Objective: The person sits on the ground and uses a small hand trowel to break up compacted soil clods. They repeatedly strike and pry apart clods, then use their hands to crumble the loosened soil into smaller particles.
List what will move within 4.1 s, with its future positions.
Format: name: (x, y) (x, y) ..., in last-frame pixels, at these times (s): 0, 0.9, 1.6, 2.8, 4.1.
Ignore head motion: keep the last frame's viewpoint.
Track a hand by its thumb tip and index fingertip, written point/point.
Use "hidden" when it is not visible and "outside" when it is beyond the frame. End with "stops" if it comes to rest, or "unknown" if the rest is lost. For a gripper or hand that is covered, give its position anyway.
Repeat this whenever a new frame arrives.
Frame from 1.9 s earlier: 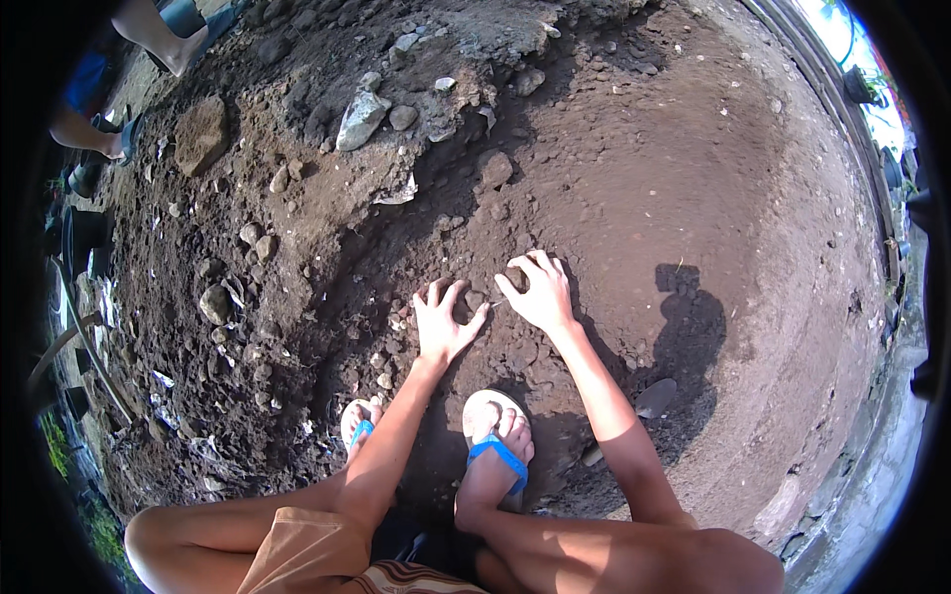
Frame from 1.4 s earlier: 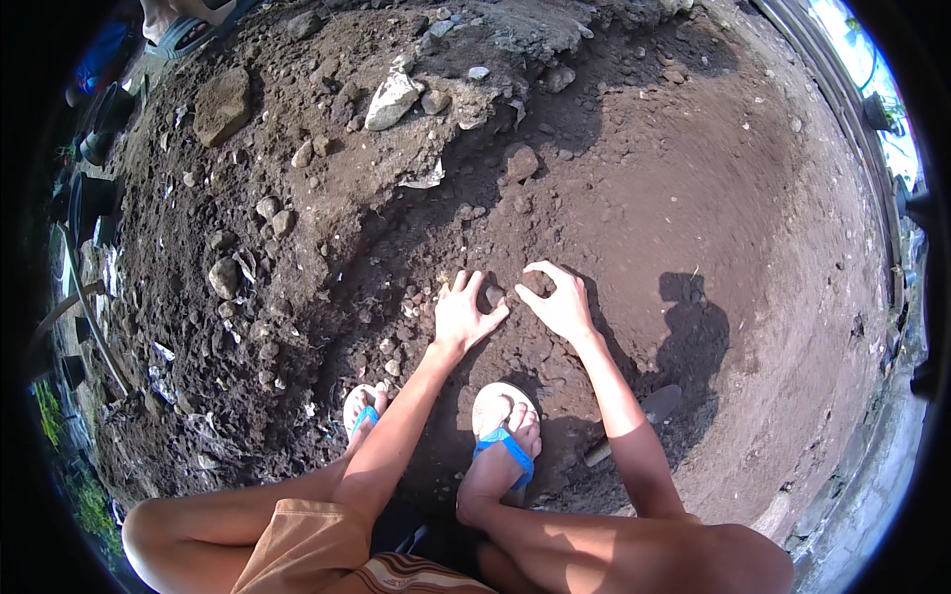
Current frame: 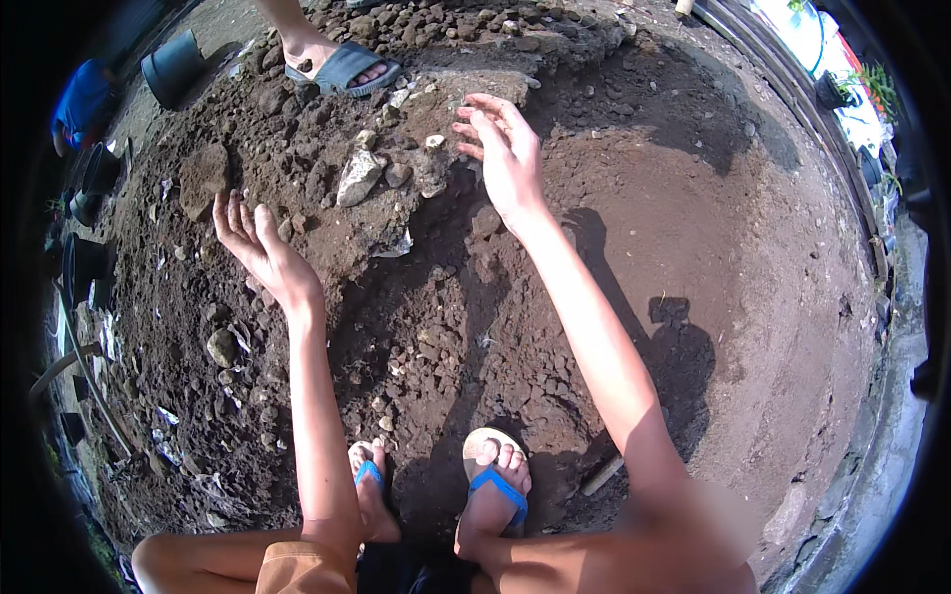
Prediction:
large brown soil clod: (487, 221) (456, 253) (453, 283) (459, 304) hidden
left hand: (260, 214)/(224, 201) (342, 237)/(315, 219) (473, 312)/(425, 287) (469, 311)/(445, 299) (564, 323)/(545, 303)
right hand: (470, 120)/(471, 95) (455, 280)/(456, 235) (485, 265)/(495, 239) (475, 298)/(473, 270) (535, 283)/(518, 280)

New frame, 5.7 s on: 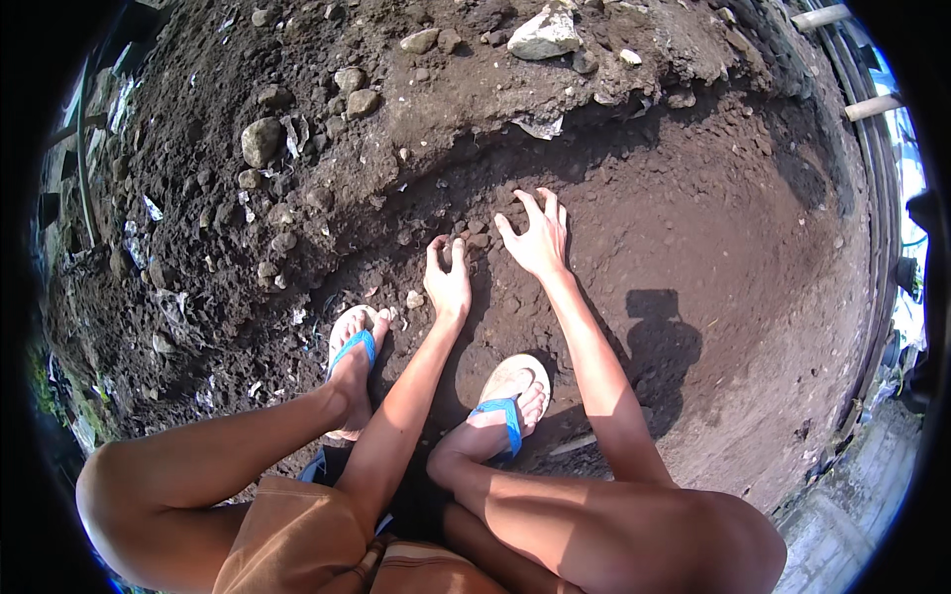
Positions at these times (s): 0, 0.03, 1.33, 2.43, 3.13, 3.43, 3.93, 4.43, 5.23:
handful of soil clods: hidden hidden hidden hidden hidden (586, 297) (587, 287) (597, 316) (575, 331)
small pale scrap: hidden hidden hidden hidden (625, 255) (576, 201) stops
left hand: (458, 241)/(445, 237) (457, 240)/(447, 238) (466, 233)/(471, 226) (520, 235)/(530, 224) (614, 279)/(641, 249) (576, 292)/(599, 259) (600, 263)/(590, 225) (586, 345)/(612, 279) (546, 357)/(597, 298)
right hand: (501, 216)/(521, 188) (499, 217)/(521, 187) (493, 233)/(503, 213) (567, 242)/(565, 232) (636, 287)/(645, 260) (631, 291)/(636, 267) (590, 257)/(594, 238) (617, 306)/(623, 281) (553, 366)/(598, 302)

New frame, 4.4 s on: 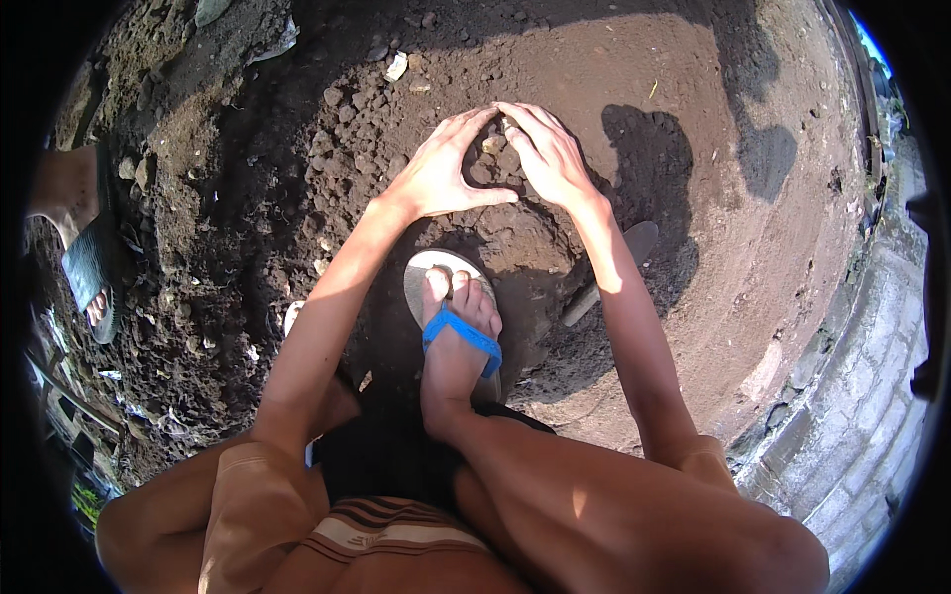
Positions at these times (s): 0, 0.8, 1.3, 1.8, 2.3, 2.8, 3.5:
handful of soil clods: (493, 157) (480, 188) (432, 107) hidden hidden hidden hidden
left hand: (509, 195)/(491, 110) (474, 236)/(481, 140) (447, 165)/(439, 72) (253, 125)/(235, 129) (333, 167)/(313, 182) (305, 187)/(315, 179) (320, 196)/(307, 193)
right hand: (514, 132)/(506, 103) (484, 240)/(492, 142) (462, 154)/(441, 90) (373, 27)/outside (351, 130)/(351, 91) (321, 193)/(325, 170) (366, 85)/(365, 59)

